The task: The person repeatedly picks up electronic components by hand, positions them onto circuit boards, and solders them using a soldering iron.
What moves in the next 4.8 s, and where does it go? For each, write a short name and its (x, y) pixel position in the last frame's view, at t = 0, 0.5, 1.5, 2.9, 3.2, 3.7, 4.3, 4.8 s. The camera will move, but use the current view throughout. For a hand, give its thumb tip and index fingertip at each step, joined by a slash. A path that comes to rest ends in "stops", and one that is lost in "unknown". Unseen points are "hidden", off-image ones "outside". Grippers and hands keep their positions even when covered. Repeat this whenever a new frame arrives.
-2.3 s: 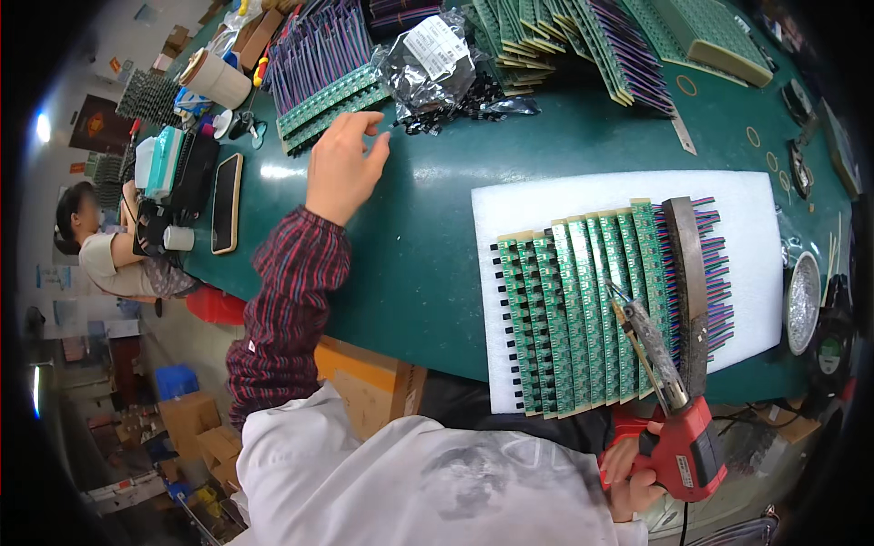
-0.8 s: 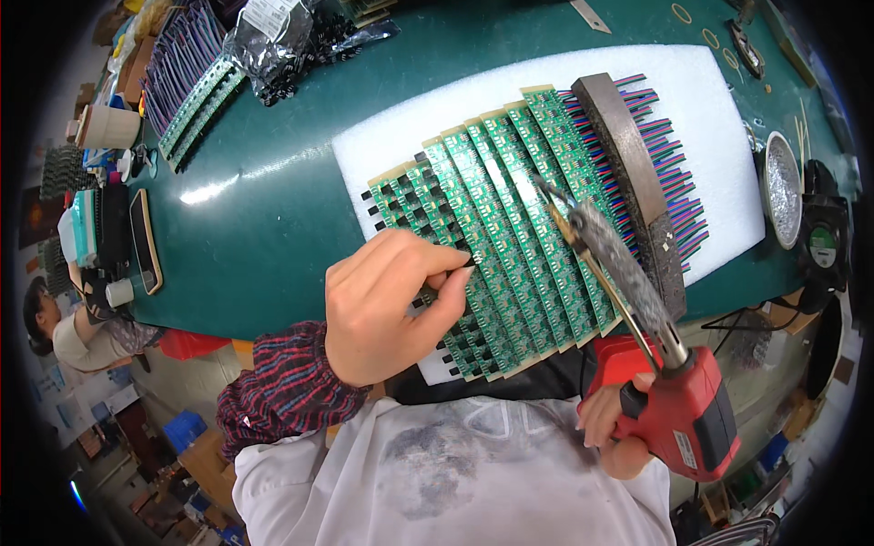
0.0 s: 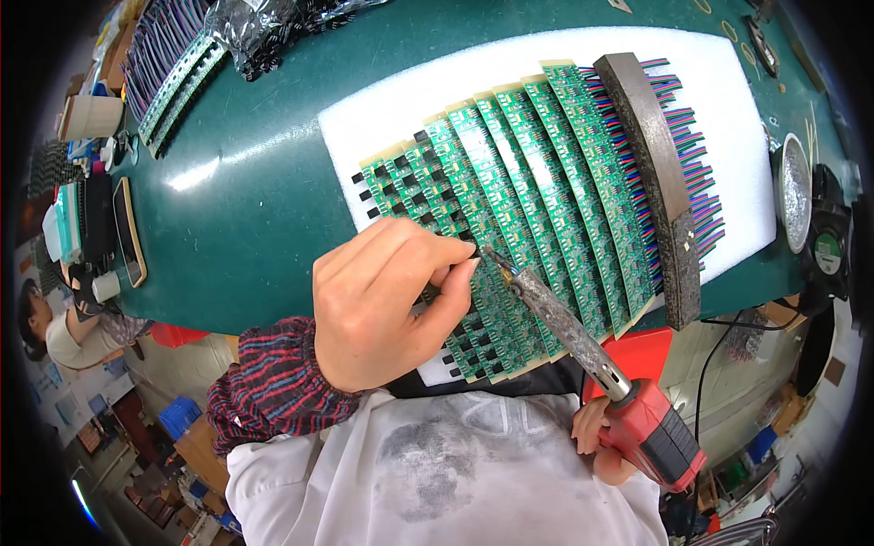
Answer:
red soldering gun: (631, 404) (648, 405) (668, 362) (665, 319) (675, 397) (642, 410) (632, 419) (637, 411)
left hand: (451, 262)/(461, 252) (452, 261)/(460, 251) (277, 75)/(272, 71) (510, 438)/(537, 416) (461, 292)/(467, 289) (451, 279)/(467, 270) stops
right hand: (595, 460)/(599, 450) (605, 477)/(598, 399) (644, 447)/(637, 361) (566, 420)/(623, 332) (593, 462)/(619, 376) (599, 463)/(599, 448) (598, 484)/(591, 441) (583, 474)/(593, 455)

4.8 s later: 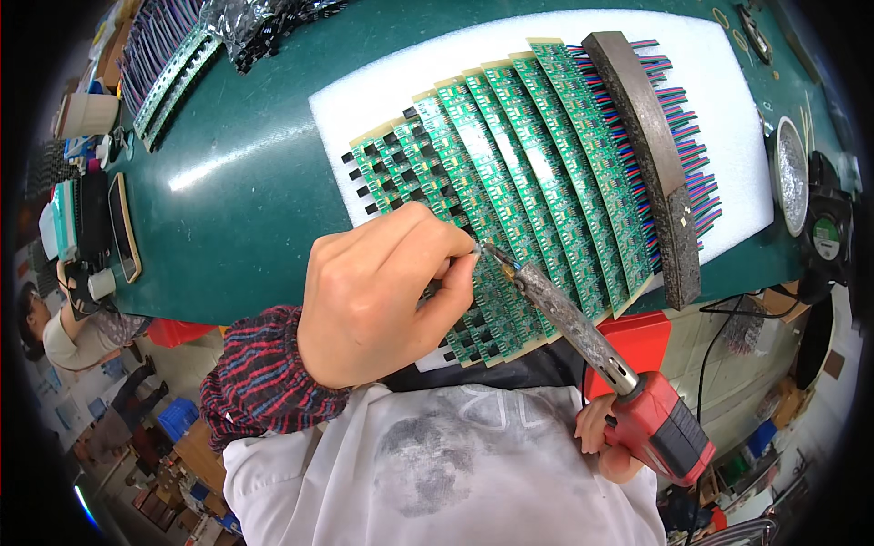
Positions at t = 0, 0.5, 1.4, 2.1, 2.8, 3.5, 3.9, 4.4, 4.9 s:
red soldering gun: (638, 399) (649, 402) (663, 349) (668, 333) (699, 296) (677, 415) (636, 408) (628, 421) (633, 412)
small black electronic component: hidden hidden hidden (344, 156) (415, 214) (481, 269) stops
left hand: (446, 257)/(458, 252) (445, 258)/(457, 253) (249, 77)/(244, 74) (316, 187)/(327, 165) (529, 421)/(547, 405) (461, 277)/(464, 267) (460, 276)/(464, 268) (459, 274)/(465, 269) (452, 276)/(463, 268)
right hand: (584, 465)/(594, 445) (599, 472)/(606, 388) (647, 427)/(639, 343) (633, 411)/(634, 329) (600, 380)/(648, 305) (609, 461)/(604, 418) (611, 476)/(593, 440) (598, 483)/(590, 452) (606, 478)/(592, 416)

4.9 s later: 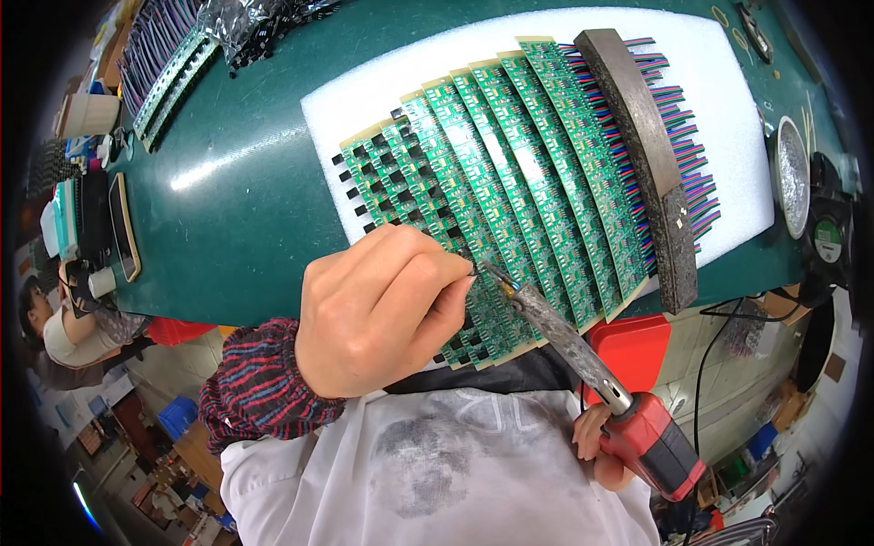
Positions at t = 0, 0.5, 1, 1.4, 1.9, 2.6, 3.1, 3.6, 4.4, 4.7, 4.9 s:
red soldering gun: (630, 416) (632, 414) (634, 424) (655, 409) (671, 367) (674, 352) (668, 327) (675, 314) (645, 428) (636, 421) (625, 421)
left hand: (444, 277)/(454, 270) (443, 278)/(454, 269) (445, 279)/(456, 270) (443, 277)/(453, 268) (394, 239)/(385, 233) (270, 66)/(268, 62) (477, 359)/(503, 353) (516, 425)/(542, 411) (455, 291)/(466, 283) stops
right hand: (601, 482)/(588, 419) (599, 480)/(605, 402) (616, 478)/(604, 418) (622, 483)/(625, 430) (638, 454)/(638, 365) (649, 441)/(642, 350) (577, 421)/(615, 338) (553, 400)/(592, 346) (618, 468)/(593, 407) (594, 468)/(596, 426) (565, 484)/(583, 452)

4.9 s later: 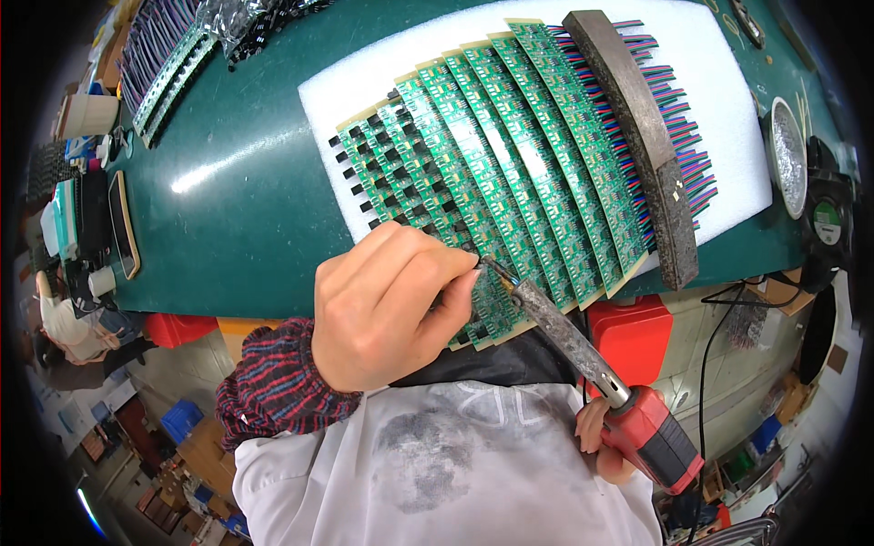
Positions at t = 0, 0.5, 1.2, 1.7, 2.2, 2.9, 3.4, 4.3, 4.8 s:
red soldering gun: (630, 408) (629, 406) (650, 411) (638, 397) (647, 406) (630, 416) (648, 416) (675, 345) (669, 284)
left hand: (449, 270)/(462, 260) (450, 270)/(461, 261) (449, 270)/(459, 262) (450, 270)/(461, 260) (449, 270)/(463, 260) (449, 271)/(460, 263) (449, 270)/(459, 261) (236, 70)/(231, 63) (515, 413)/(569, 383)
right hand: (570, 475)/(588, 441) (582, 461)/(590, 437) (615, 469)/(611, 400) (585, 446)/(612, 446) (572, 464)/(600, 443) (613, 462)/(595, 433) (631, 454)/(618, 398) (630, 422)/(642, 348) (577, 389)/(597, 326)

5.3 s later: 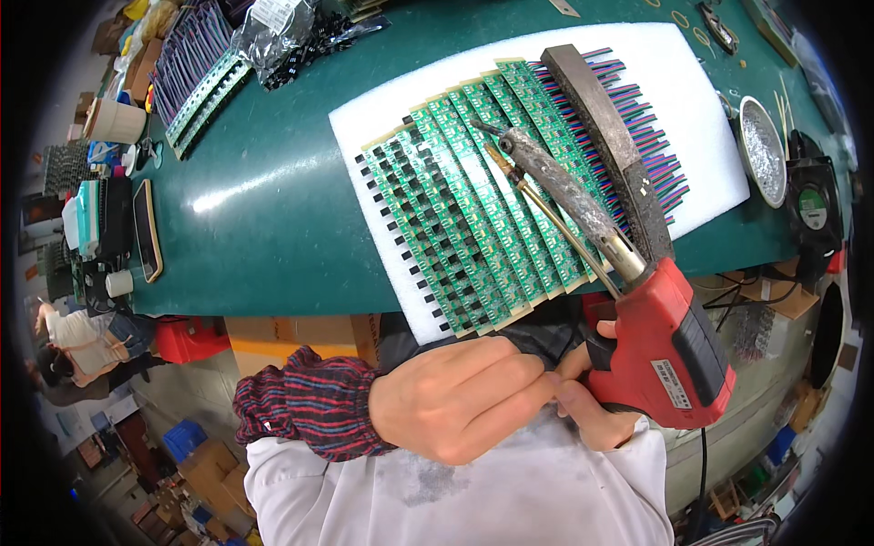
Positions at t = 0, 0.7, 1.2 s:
red soldering gun: (646, 291) (671, 400) (634, 407)
left hand: (517, 403)/(545, 373) (463, 282)/(472, 272) (461, 279)/(469, 270)
right hand: (557, 392)/(589, 320) (597, 459)/(609, 413) (578, 473)/(594, 436)

